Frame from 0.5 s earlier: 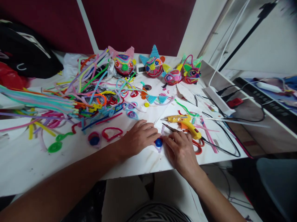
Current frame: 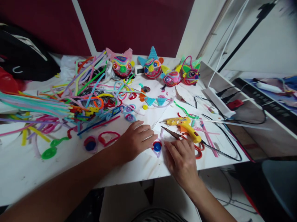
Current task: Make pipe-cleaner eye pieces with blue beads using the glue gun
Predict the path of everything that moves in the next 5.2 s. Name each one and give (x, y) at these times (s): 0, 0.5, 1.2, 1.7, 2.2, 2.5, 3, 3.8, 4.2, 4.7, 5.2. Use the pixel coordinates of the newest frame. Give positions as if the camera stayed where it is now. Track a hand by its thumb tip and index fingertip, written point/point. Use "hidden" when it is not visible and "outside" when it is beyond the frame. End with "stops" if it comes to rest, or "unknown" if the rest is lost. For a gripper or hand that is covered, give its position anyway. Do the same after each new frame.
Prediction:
left hand: (154, 146)/(157, 138) (148, 135)/(152, 132) (146, 132)/(151, 132) (145, 131)/(149, 133) (146, 132)/(148, 133) (146, 133)/(149, 133) (146, 132)/(148, 133) (133, 120)/(138, 119) (138, 122)/(141, 122) (140, 126)/(145, 126) (138, 127)/(145, 127)
right hand: (167, 148)/(164, 144) (169, 149)/(166, 147) (170, 148)/(167, 150) (181, 137)/(178, 137) (169, 107)/(172, 103) (166, 108)/(167, 104) (196, 110)/(193, 108) (185, 113)/(180, 117) (200, 125)/(197, 123) (205, 125)/(202, 123) (173, 98)/(175, 96)

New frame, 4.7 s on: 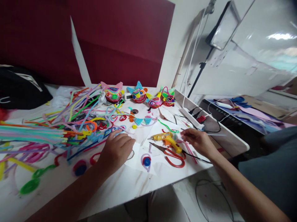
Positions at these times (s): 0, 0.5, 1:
right hand: (183, 137)/(181, 136) (158, 117)/(159, 116) (156, 119)/(157, 116)

